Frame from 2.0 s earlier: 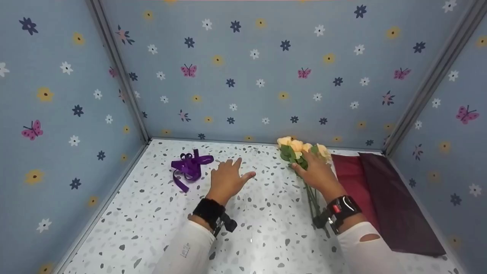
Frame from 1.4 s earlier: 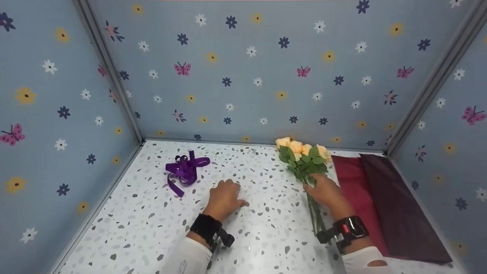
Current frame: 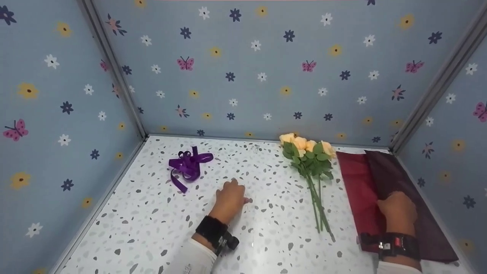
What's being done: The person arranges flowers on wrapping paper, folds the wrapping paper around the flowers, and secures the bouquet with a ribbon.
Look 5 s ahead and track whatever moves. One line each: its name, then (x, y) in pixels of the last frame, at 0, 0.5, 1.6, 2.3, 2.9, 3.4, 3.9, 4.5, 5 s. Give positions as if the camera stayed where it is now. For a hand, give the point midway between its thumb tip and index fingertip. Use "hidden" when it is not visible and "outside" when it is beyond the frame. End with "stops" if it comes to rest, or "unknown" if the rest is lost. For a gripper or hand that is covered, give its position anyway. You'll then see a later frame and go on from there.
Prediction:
maroon and red wrapping paper: (392, 201) (380, 192) (270, 191) (254, 191) (256, 193) (246, 198) (243, 197) (245, 194) (263, 190)
purple ribbon: (188, 165) (188, 165) (188, 165) (188, 165) (182, 168) (173, 173) stops
peach rose: (320, 174) (320, 174) (320, 174) (320, 174) (320, 174) (320, 174) (331, 176) (337, 175) (357, 180)
peach rose: (307, 170) (307, 170) (307, 170) (307, 170) (307, 170) (307, 170) (317, 172) (324, 172) (343, 174)
peach rose: (302, 166) (302, 166) (302, 166) (302, 166) (302, 166) (302, 166) (305, 166) (314, 166) (336, 167)
peach rose: (311, 172) (311, 172) (311, 172) (311, 172) (311, 172) (311, 172) (320, 175) (327, 174) (347, 176)
left hand: (240, 195) (240, 196) (235, 183) (214, 202) (229, 203) (227, 211) (227, 209) (237, 203) (249, 202)
right hand: (378, 197) (369, 168) (245, 239) (262, 227) (274, 213) (295, 191) (318, 202) (332, 204) (346, 204)

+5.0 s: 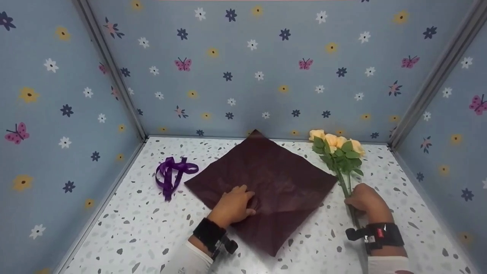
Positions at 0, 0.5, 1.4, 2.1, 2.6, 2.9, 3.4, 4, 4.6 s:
maroon and red wrapping paper: (262, 187) (263, 189) (267, 194) stops
peach rose: (350, 174) (358, 175) (363, 176) (327, 152) (267, 160) (259, 168) stops
left hand: (249, 200) (249, 204) (250, 210) stops
right hand: (345, 200) (349, 201) (358, 195) (317, 178) (266, 183) (257, 189) (257, 192) (313, 171) (348, 189)

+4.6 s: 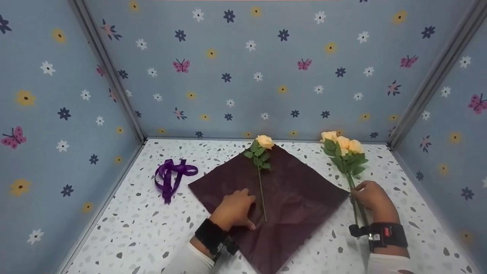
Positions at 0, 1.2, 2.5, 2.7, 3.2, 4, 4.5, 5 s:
peach rose: (349, 171) (359, 164) (277, 166) stops
right hand: (348, 189) (356, 183) (271, 182) (270, 184) (280, 178) (338, 178) (350, 191) (349, 195)

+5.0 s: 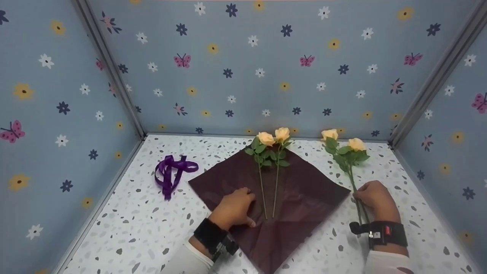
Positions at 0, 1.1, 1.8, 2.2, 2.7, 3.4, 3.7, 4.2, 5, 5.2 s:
peach rose: (344, 164) (354, 159) (303, 137) (271, 153) (269, 158) stops
right hand: (350, 194) (355, 183) (295, 173) (266, 179) (266, 183) (295, 171) (318, 172) (338, 175) (345, 186) (347, 187)

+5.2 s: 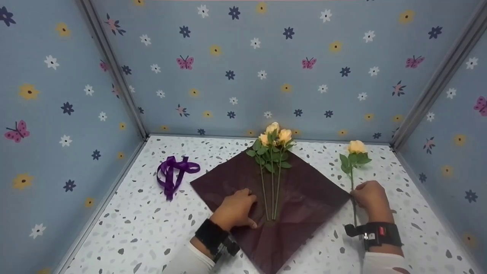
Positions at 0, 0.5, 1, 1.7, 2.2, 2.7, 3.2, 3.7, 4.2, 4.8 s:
peach rose: (352, 175) (355, 175) (358, 175) (347, 156) (320, 149) (289, 153) (275, 158) stops
right hand: (348, 189) (353, 195) (356, 193) (339, 172) (314, 164) (285, 167) (271, 173) (267, 177) (291, 180) (315, 191)

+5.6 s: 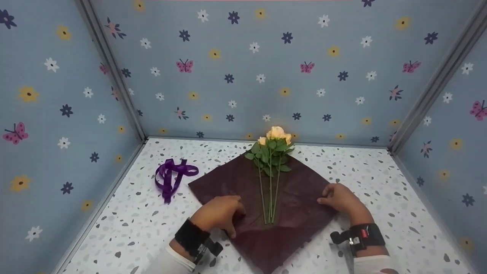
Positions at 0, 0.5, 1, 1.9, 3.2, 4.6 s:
left hand: (234, 223) (230, 231) (226, 223) (234, 213) (227, 211) (220, 212)
right hand: (316, 196) (315, 196) (315, 196) (301, 206) (299, 214) (304, 217)

